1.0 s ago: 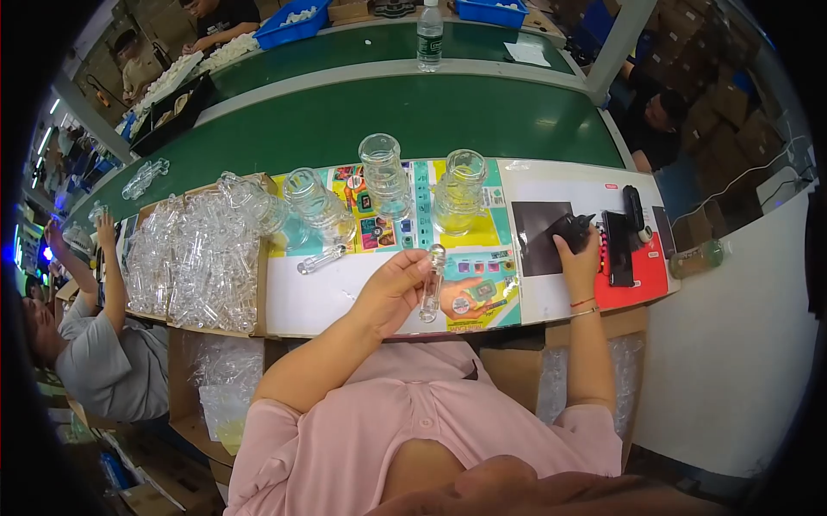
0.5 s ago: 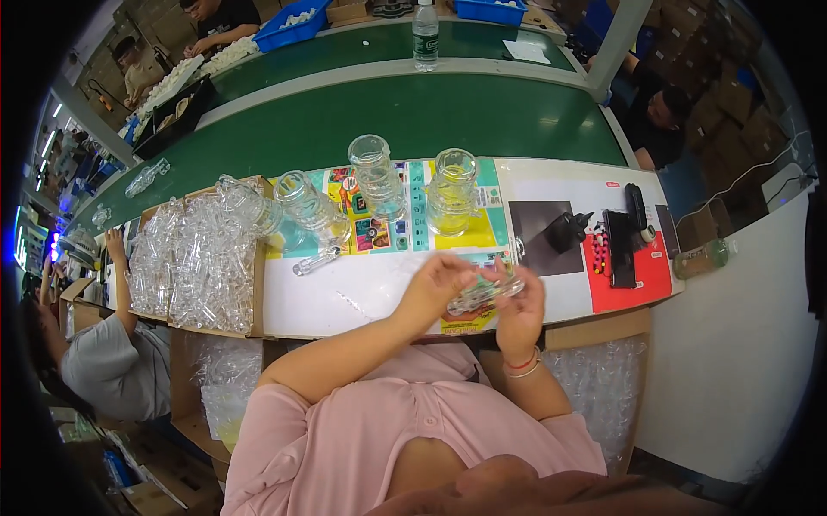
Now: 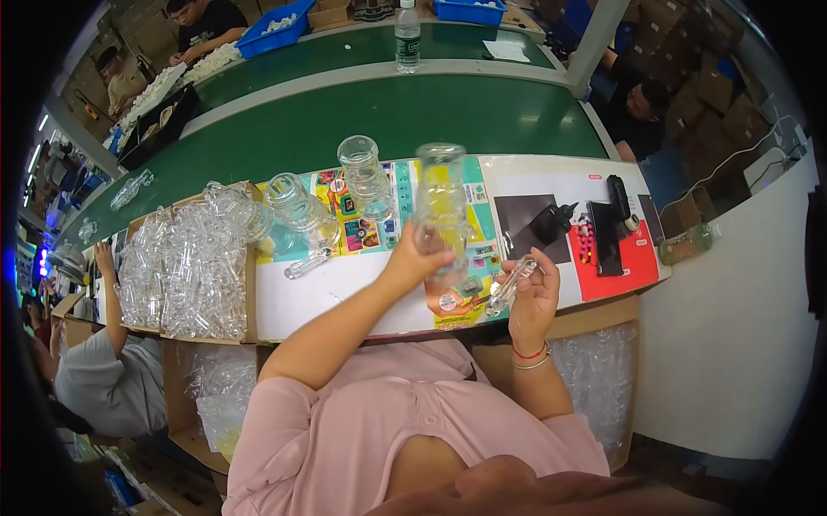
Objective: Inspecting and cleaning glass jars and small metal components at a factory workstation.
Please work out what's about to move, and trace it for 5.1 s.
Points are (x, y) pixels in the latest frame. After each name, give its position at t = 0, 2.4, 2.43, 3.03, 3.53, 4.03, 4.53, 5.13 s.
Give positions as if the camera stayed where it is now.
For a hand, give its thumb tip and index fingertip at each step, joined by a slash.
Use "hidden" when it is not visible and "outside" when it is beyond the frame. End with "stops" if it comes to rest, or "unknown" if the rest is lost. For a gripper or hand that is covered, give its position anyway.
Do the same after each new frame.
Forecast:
clear ribbed jar: (441, 213) (226, 345) (224, 345) (230, 324) (232, 329) (289, 413) (267, 414) (251, 355)
small clear tube: (512, 285) hidden hidden (235, 358) (236, 363) hidden hidden hidden
small clear tube: (308, 264) (308, 264) (310, 265) (319, 304) (308, 329) hidden hidden hidden
left hand: (456, 256)/(433, 215) (239, 380)/(254, 328) (236, 378)/(249, 327) (262, 369)/(233, 314) (272, 381)/(233, 316) (316, 418)/(288, 372) (293, 430)/(276, 395) (259, 376)/(248, 363)
right hand: (525, 278)/(533, 249) (304, 303)/(296, 273) (312, 293)/(302, 265) (317, 311)/(309, 288) (298, 342)/(276, 309) (307, 358)/(278, 330) (285, 375)/(265, 354) (299, 326)/(285, 315)

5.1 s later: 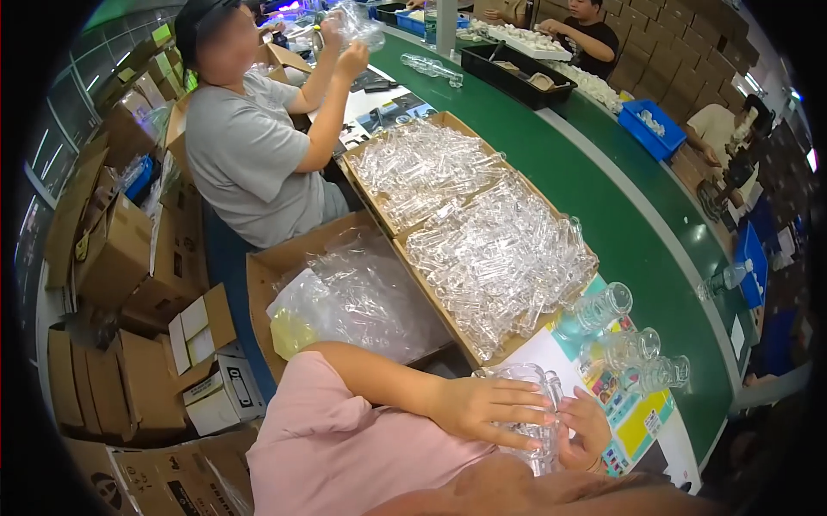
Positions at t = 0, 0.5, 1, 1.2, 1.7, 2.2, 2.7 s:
clear ribbed jar: (527, 415) (612, 181) (617, 222) (607, 211) stops
small clear tube: hidden hidden hidden hidden hidden (546, 338) (599, 413)
left hand: (510, 431)/(535, 430) (612, 186)/(601, 163) (598, 216)/(594, 195) (522, 153)/(526, 144) (421, 157)/(416, 143) (538, 323)/(543, 303) (576, 420)/(585, 396)
right hand: (563, 425)/(571, 415) (537, 447)/(550, 434) (538, 447)/(547, 437) (541, 445)/(551, 434) (546, 448)/(555, 437) (637, 484)/(657, 498) (651, 470)/(666, 461)

